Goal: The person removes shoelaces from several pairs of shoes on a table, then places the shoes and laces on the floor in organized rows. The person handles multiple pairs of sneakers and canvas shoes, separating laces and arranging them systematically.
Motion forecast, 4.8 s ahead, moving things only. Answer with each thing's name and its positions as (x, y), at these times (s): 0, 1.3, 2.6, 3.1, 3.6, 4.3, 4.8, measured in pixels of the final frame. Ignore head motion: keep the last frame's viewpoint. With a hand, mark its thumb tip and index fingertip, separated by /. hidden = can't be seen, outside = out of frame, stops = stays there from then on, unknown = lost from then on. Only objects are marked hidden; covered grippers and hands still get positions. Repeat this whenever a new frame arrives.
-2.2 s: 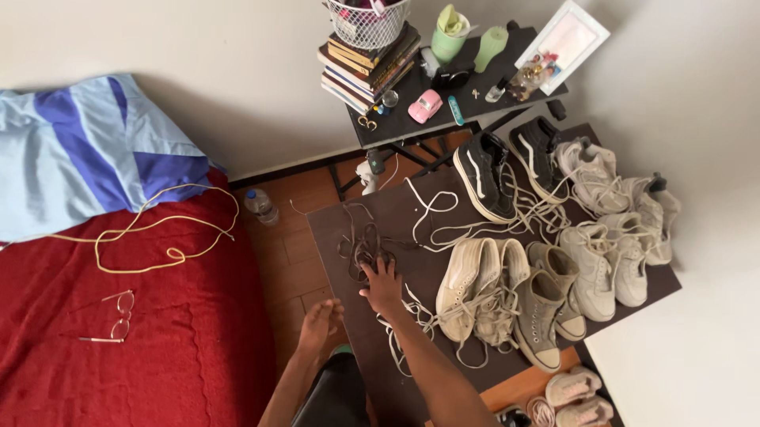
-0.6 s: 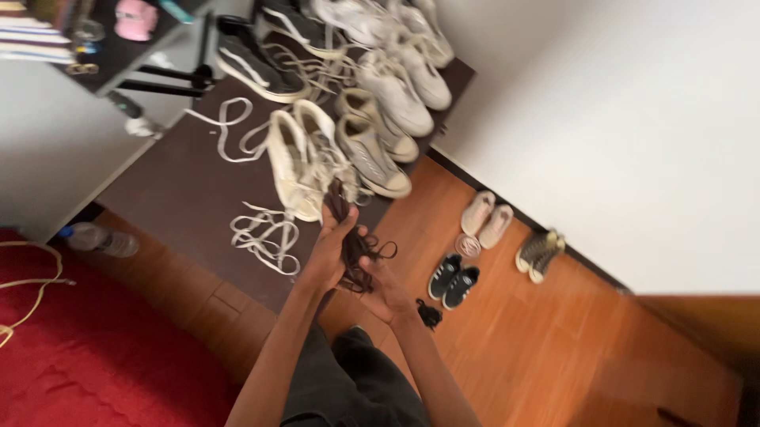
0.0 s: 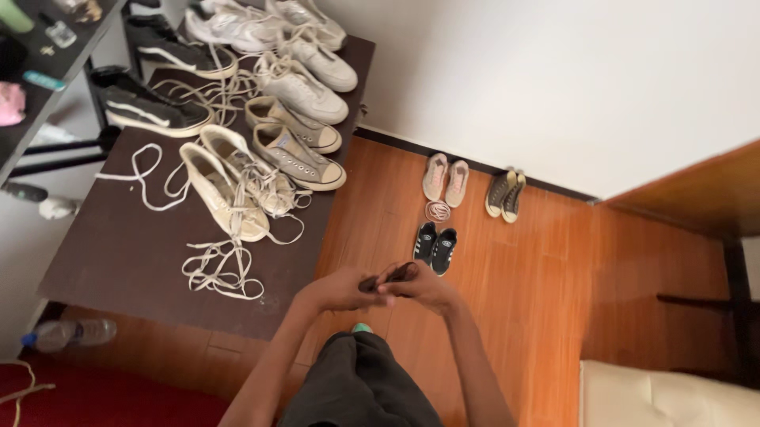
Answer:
dark brown shoelaces: (387, 279) (671, 340) (588, 223) (534, 226) (512, 223) (515, 193) (515, 193)
left hand: (386, 294)/(375, 294) (691, 333)/(678, 318) (583, 229)/(574, 229) (527, 228)/(523, 228) (506, 227)/(502, 223) (529, 255)/(522, 254) (546, 284)/(546, 280)
right hand: (385, 286)/(385, 283) (662, 332)/(649, 322) (590, 226)/(585, 226) (533, 230)/(532, 229) (518, 230)/(518, 223) (589, 260)/(589, 259) (633, 243)/(631, 246)

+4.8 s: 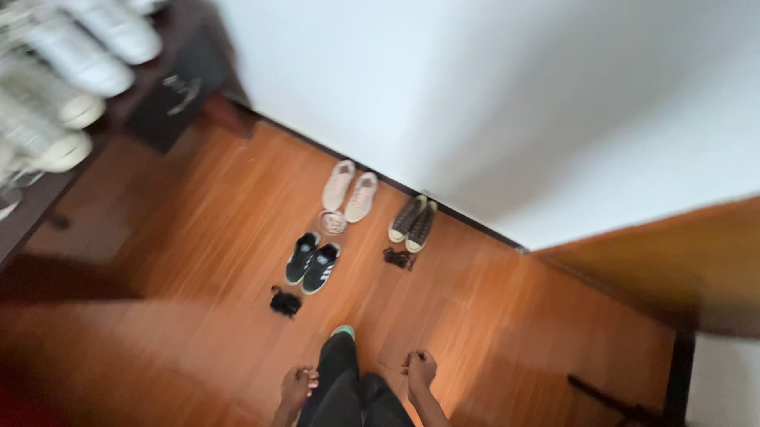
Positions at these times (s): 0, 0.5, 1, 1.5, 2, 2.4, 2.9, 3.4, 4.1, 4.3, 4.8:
left hand: (309, 365)/(316, 361) outside outside (3, 313)/(26, 311) outside outside outside outside outside outside outside/(0, 213)
right hand: (414, 344)/(409, 348) (348, 345)/(344, 351) (206, 355)/(208, 360) (86, 247)/(83, 251) (27, 135)/(35, 140) (24, 118)/(25, 120) (42, 107)/(41, 109) outside (10, 144)/(10, 140) outside outside/(5, 161)

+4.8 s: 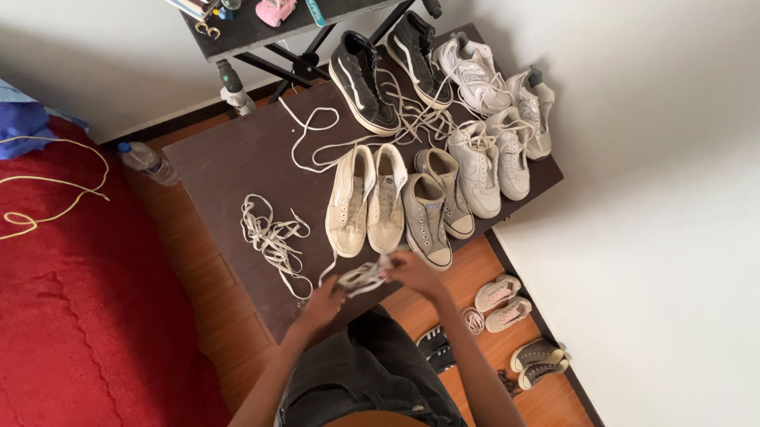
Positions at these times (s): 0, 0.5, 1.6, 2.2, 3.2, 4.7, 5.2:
cream high-top sneaker: (349, 202) (349, 202) (342, 150) (423, 278) outside (478, 419) (466, 408)
cream high-top sneaker: (387, 199) (387, 199) (380, 153) (488, 344) outside outside outside
small bundle of white shoelaces: (362, 278) (351, 263) stops
left hand: (344, 287)/(342, 283) (338, 272)/(345, 258) (351, 188)/(313, 178) (396, 304)/(380, 273) outside (453, 413)/(445, 404) (443, 405)/(436, 390)
right hand: (384, 273)/(386, 268) (381, 234)/(388, 223) (383, 183)/(379, 185) (451, 349)/(441, 328) outside outside outside/(452, 425)

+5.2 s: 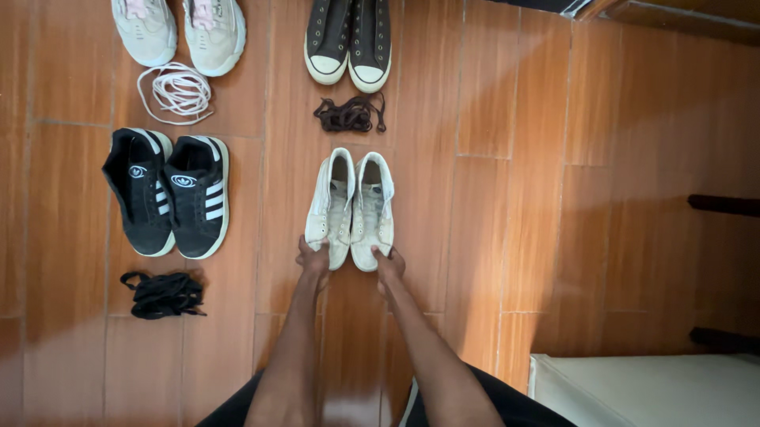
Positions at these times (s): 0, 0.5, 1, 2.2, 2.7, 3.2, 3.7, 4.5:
cream high-top sneaker: (373, 211) outside stops
left hand: (326, 240)/(304, 234) (339, 304)/(344, 300) outside unknown
right hand: (374, 247)/(381, 238) (345, 303)/(341, 307) outside unknown

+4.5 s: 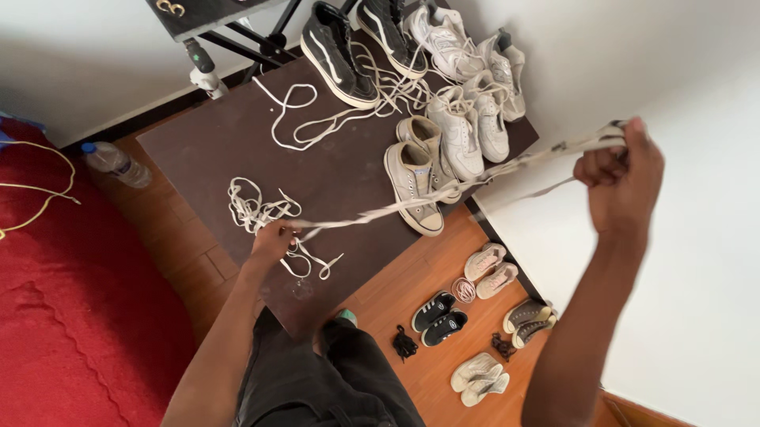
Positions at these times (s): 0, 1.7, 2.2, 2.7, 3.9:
small bundle of white shoelaces: (451, 190) hidden (619, 130) (597, 235) outside
left hand: (291, 228)/(296, 226) (407, 41)/(438, 40) (596, 155)/(562, 178) (536, 183)/(502, 205) (532, 371)/(519, 350)

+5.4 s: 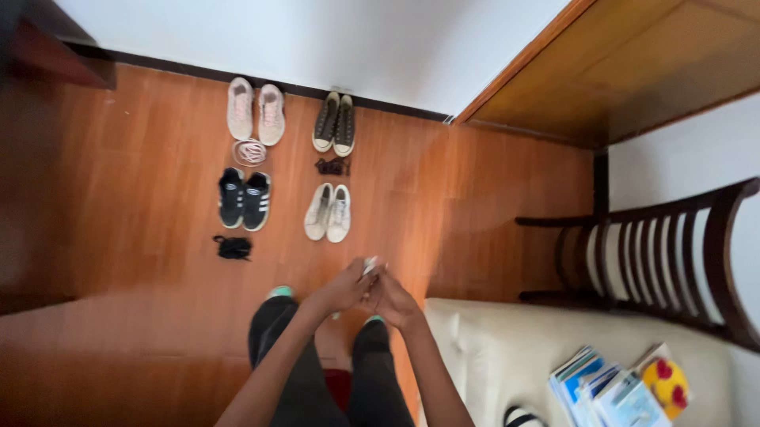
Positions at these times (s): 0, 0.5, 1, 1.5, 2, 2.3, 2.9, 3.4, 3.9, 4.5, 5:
small bundle of white shoelaces: (369, 268) (353, 257) (335, 242) (335, 241) (312, 230) (312, 230) (312, 230) hidden hidden hidden hidden
left hand: (374, 270)/(375, 263) (346, 264)/(347, 269) (326, 254)/(325, 254) (323, 256)/(327, 245) (301, 275)/(302, 274) (267, 296)/(271, 292) (167, 345)/(172, 336) outside outside outside outside
right hand: (377, 263)/(363, 264) (365, 268)/(360, 267) (344, 254)/(346, 254) (348, 254)/(347, 246) (349, 275)/(348, 272) (321, 294)/(316, 293) (209, 281)/(211, 283) (30, 280)/(41, 280) outside outside outside

